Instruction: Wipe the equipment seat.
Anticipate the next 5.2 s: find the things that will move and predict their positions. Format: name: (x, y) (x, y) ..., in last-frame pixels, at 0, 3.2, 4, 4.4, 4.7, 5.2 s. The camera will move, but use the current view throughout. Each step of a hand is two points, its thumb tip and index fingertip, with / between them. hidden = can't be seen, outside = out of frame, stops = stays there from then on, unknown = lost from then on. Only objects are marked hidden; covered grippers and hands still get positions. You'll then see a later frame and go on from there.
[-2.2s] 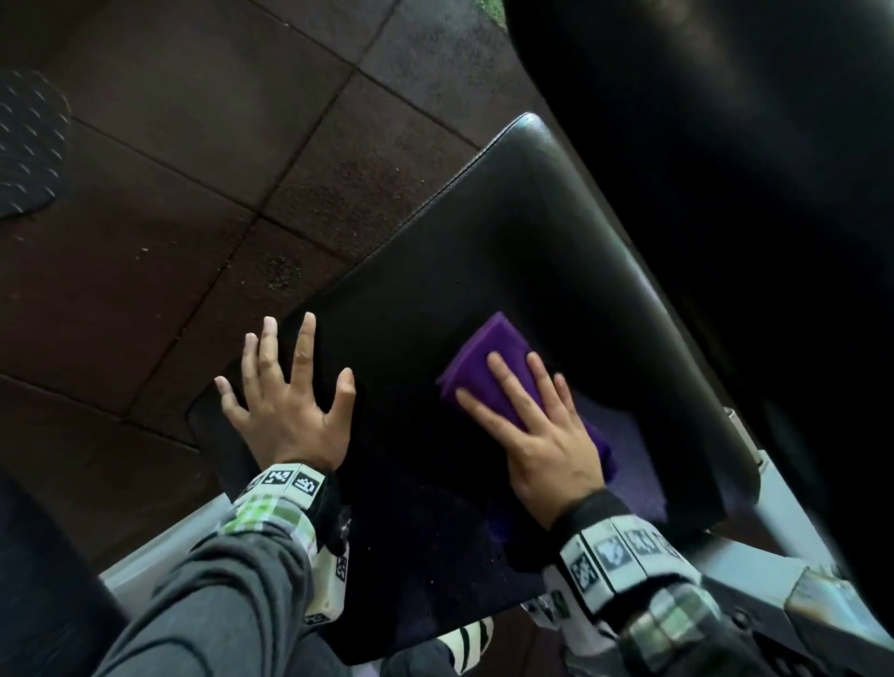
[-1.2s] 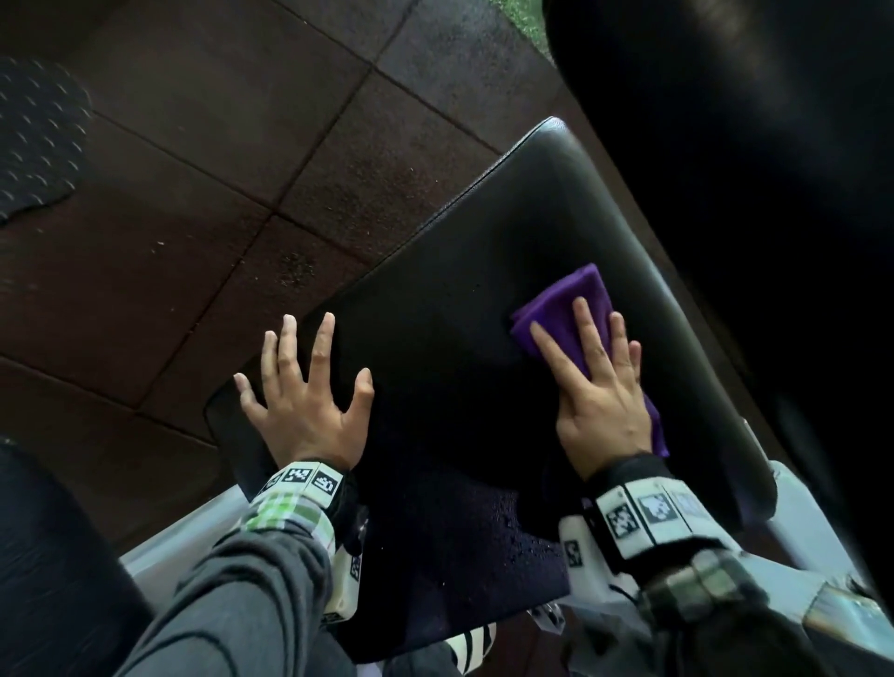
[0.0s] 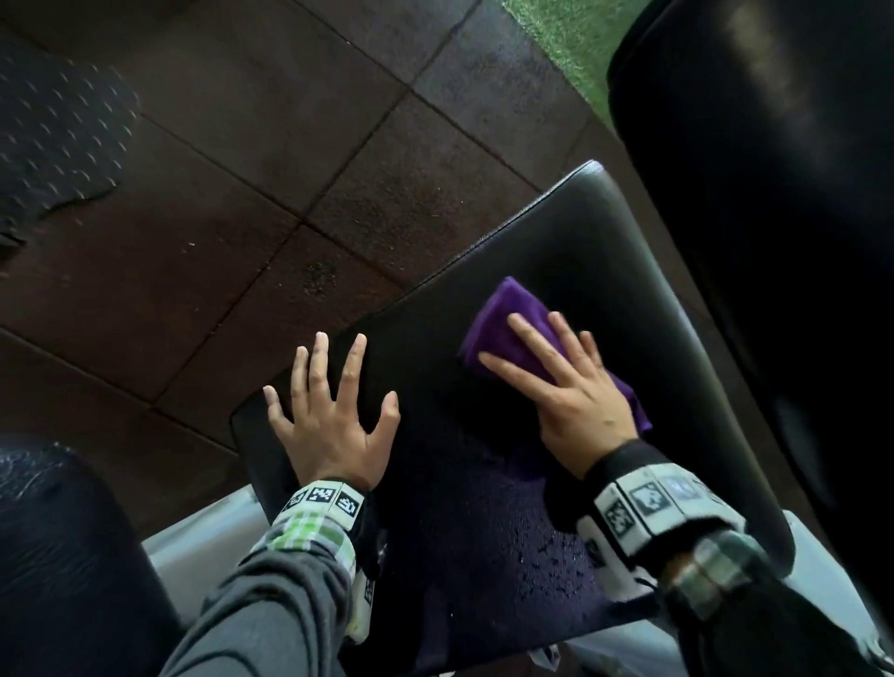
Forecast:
purple cleaning cloth: (531, 352) (435, 396) (483, 496) (525, 475) (469, 493) (496, 523)
left hand: (390, 394)/(357, 339) (470, 386)/(417, 348) (500, 485)/(506, 430) (557, 477)/(557, 419) (482, 482)/(469, 423) (524, 511)/(510, 452)
right hand: (547, 396)/(489, 350) (638, 341)/(648, 314) (655, 350)/(647, 333) unknown

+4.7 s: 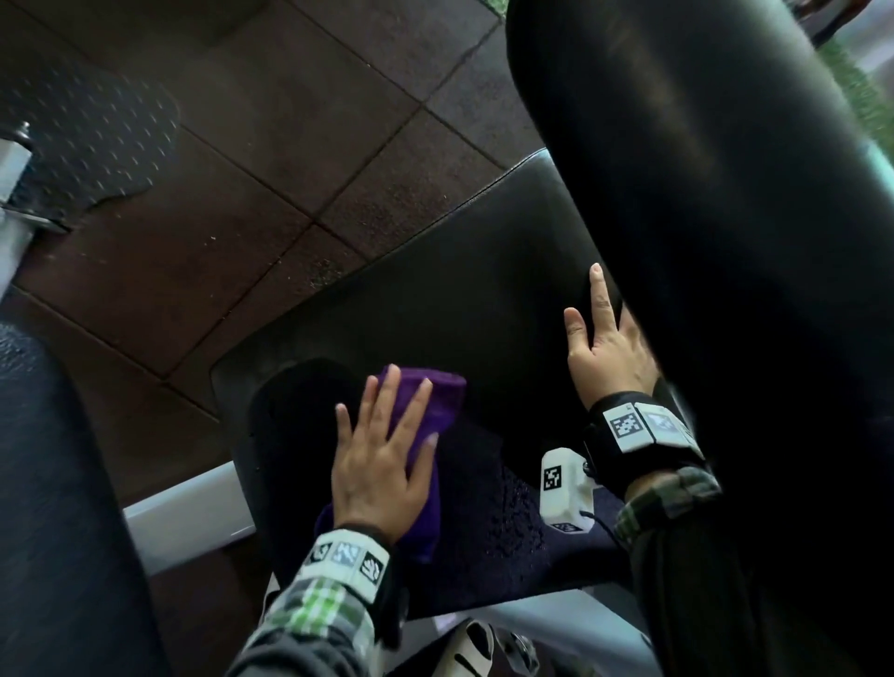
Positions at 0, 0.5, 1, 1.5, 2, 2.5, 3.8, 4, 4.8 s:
purple cleaning cloth: (416, 447) (438, 474) (476, 458) (469, 523) (497, 577) (530, 547) (396, 523) (421, 574) (456, 547)
left hand: (430, 438)/(421, 381) (467, 466)/(457, 409) (513, 446)/(501, 389) (486, 512)/(477, 453) (506, 602)/(508, 541) (547, 590)/(549, 520) (395, 503)/(346, 472) (455, 566)/(409, 523) (485, 529)/(463, 478)

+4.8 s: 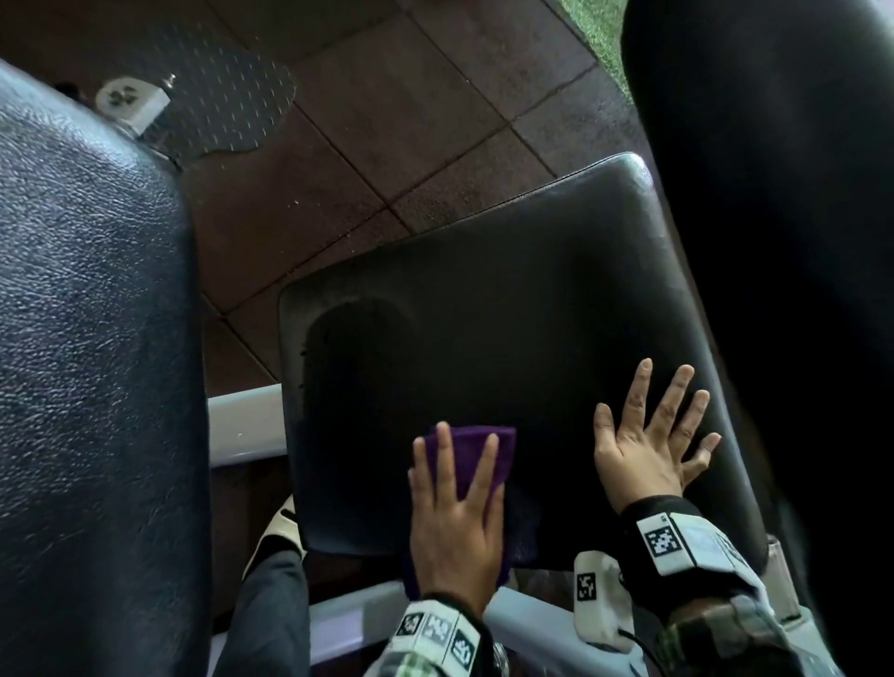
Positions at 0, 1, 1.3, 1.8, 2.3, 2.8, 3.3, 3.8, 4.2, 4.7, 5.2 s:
purple cleaning cloth: (468, 496) (421, 353) (422, 438) (405, 285) (433, 308) (415, 369) (336, 306) (349, 310) (366, 370) (323, 394) (353, 404)
left hand: (499, 486)/(488, 433) (436, 332)/(415, 289) (451, 418)/(432, 376) (416, 262)/(398, 232) (457, 283)/(445, 246) (442, 354)/(436, 310) (340, 279)/(310, 262) (354, 281)/(328, 260) (378, 349)/(353, 319) (318, 366)/(283, 346) (358, 382)/(333, 353)

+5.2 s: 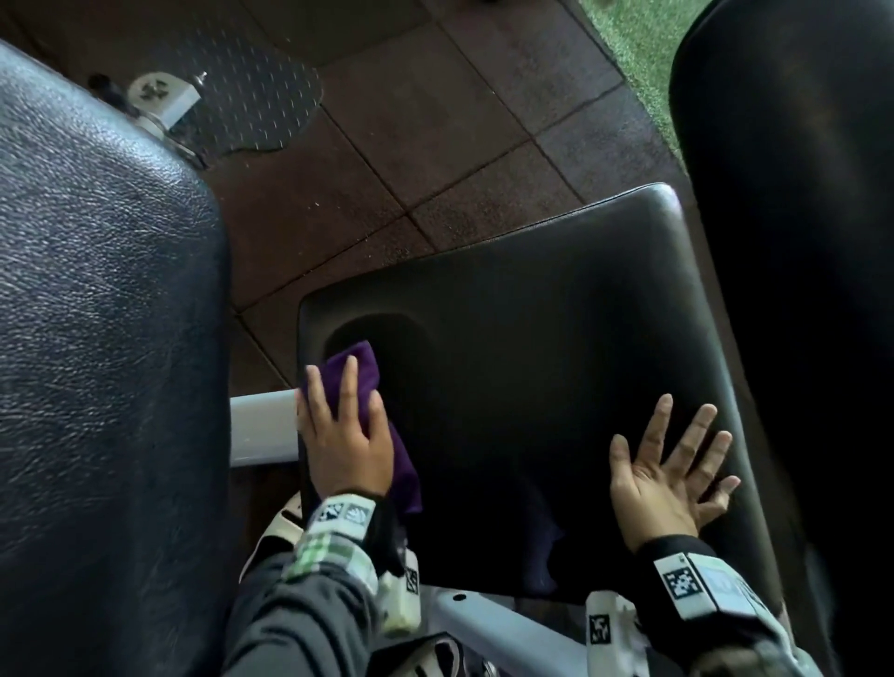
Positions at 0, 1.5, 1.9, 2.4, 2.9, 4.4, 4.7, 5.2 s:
purple cleaning cloth: (367, 419) (533, 243) (557, 213) (556, 214) (398, 270) (323, 446) (322, 476) (315, 507)
left hand: (374, 397)/(350, 366) (566, 233)/(558, 201) (631, 191)/(625, 192) (628, 189)/(623, 187) (448, 238)/(446, 246) (312, 407)/(278, 404) (313, 430)/(276, 422) (341, 497)/(317, 474)
right hand: (614, 437)/(662, 394) (614, 406)/(694, 392) (644, 344)/(684, 366) (617, 371)/(676, 378) (651, 377)/(710, 368) (611, 420)/(691, 394) (613, 424)/(691, 392) (616, 433)/(690, 397)

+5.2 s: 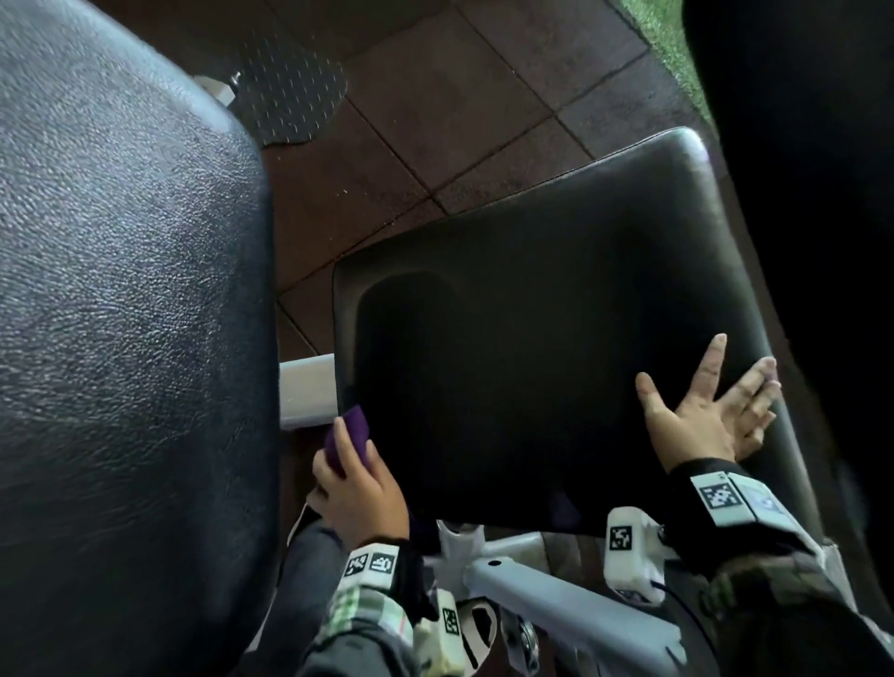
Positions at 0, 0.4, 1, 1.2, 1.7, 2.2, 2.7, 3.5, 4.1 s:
purple cleaning cloth: (355, 454) (462, 396) (512, 393) (544, 461) (572, 475) (658, 532) (498, 527) (434, 573) hidden
left hand: (379, 444)/(356, 426) (521, 389)/(507, 357) (475, 387)/(514, 366) (504, 422)/(530, 374) (497, 449)/(535, 390) (500, 446)/(536, 391) (493, 451)/(533, 391) (491, 455)/(531, 392) unknown
right hand: (643, 374)/(719, 335) (572, 431)/(575, 399) (482, 429)/(525, 397) (569, 501)/(608, 469) (535, 501)/(583, 467) (660, 527)/(739, 565) (513, 519)/(564, 550) (442, 551)/(499, 547) unknown

